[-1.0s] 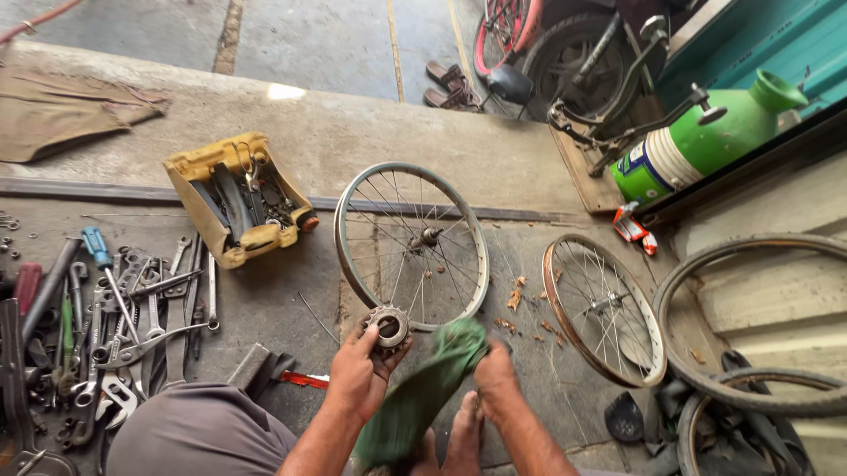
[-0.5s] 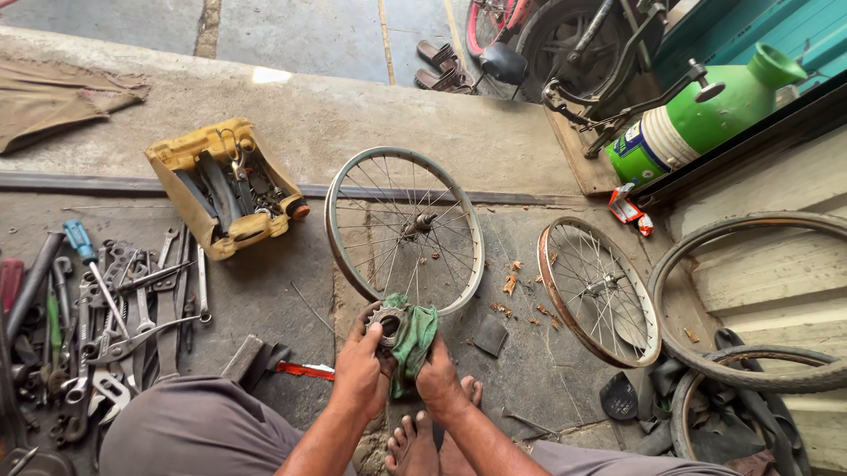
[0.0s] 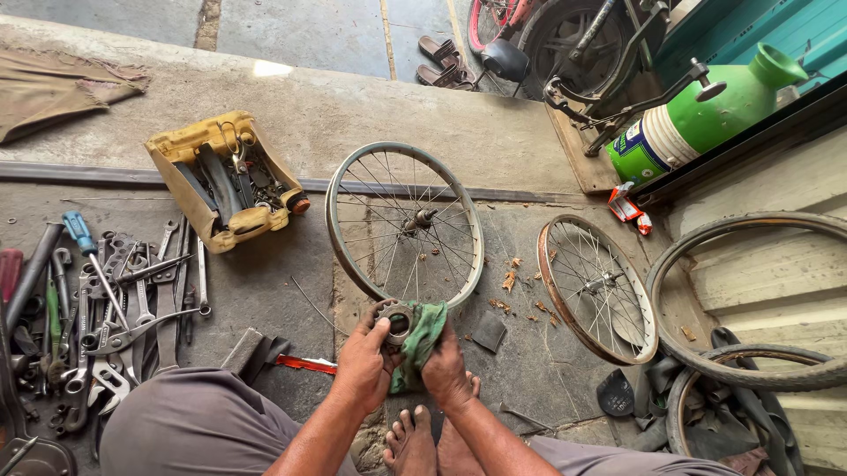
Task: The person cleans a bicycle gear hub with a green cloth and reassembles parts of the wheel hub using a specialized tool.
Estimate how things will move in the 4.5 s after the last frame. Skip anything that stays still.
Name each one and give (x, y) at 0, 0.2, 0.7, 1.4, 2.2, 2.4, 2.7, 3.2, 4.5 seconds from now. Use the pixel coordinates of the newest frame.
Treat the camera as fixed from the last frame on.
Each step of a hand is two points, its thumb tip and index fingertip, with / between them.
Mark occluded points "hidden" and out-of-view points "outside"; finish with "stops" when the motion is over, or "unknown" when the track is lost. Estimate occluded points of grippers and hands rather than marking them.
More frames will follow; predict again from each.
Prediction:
metal freewheel sprocket: (397, 323) (399, 324) (401, 341) hidden hidden hidden hidden hidden (338, 321)
green cloth: (418, 342) (420, 345) (437, 338) (410, 341) (406, 345) (415, 361) (406, 350) (413, 361) (385, 368)
left hand: (384, 320)/(393, 304) (388, 321)/(396, 306) (388, 320)/(401, 318) (385, 312)/(418, 313) (390, 315)/(417, 303) (409, 327)/(428, 310) (387, 312)/(413, 296) (404, 325)/(418, 298) (305, 294)/(349, 294)
right hand: (420, 330)/(421, 314) (422, 326)/(422, 314) (460, 308)/(455, 298) (403, 360)/(411, 345) (400, 371)/(406, 351) (426, 331)/(426, 322) (404, 355)/(410, 339) (426, 324)/(427, 318) (430, 384)/(411, 356)

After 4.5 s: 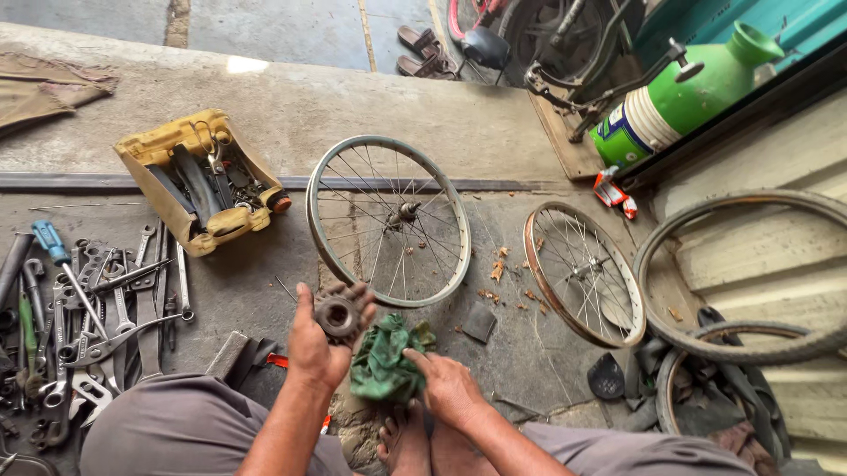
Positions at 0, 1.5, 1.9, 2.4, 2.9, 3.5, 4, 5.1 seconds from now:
metal freewheel sprocket: (336, 315) (407, 316) (408, 318) (407, 321) (384, 333) (381, 329) (391, 344) (680, 335)
green cloth: (386, 360) (398, 384) (398, 384) (398, 384) (398, 384) (398, 384) (398, 384) (389, 361)
left hand: (302, 288)/(346, 287) (390, 316)/(400, 303) (392, 319)/(402, 303) (393, 323)/(401, 308) (369, 339)/(363, 321) (366, 340)/(363, 322) (395, 351)/(390, 336) (375, 350)/(367, 342)
right hand: (430, 376)/(411, 348) (437, 328)/(433, 297) (438, 331)/(432, 301) (440, 331)/(432, 304) (409, 344)/(403, 315) (390, 348)/(391, 294) (394, 372)/(387, 318) (647, 346)/(691, 305)

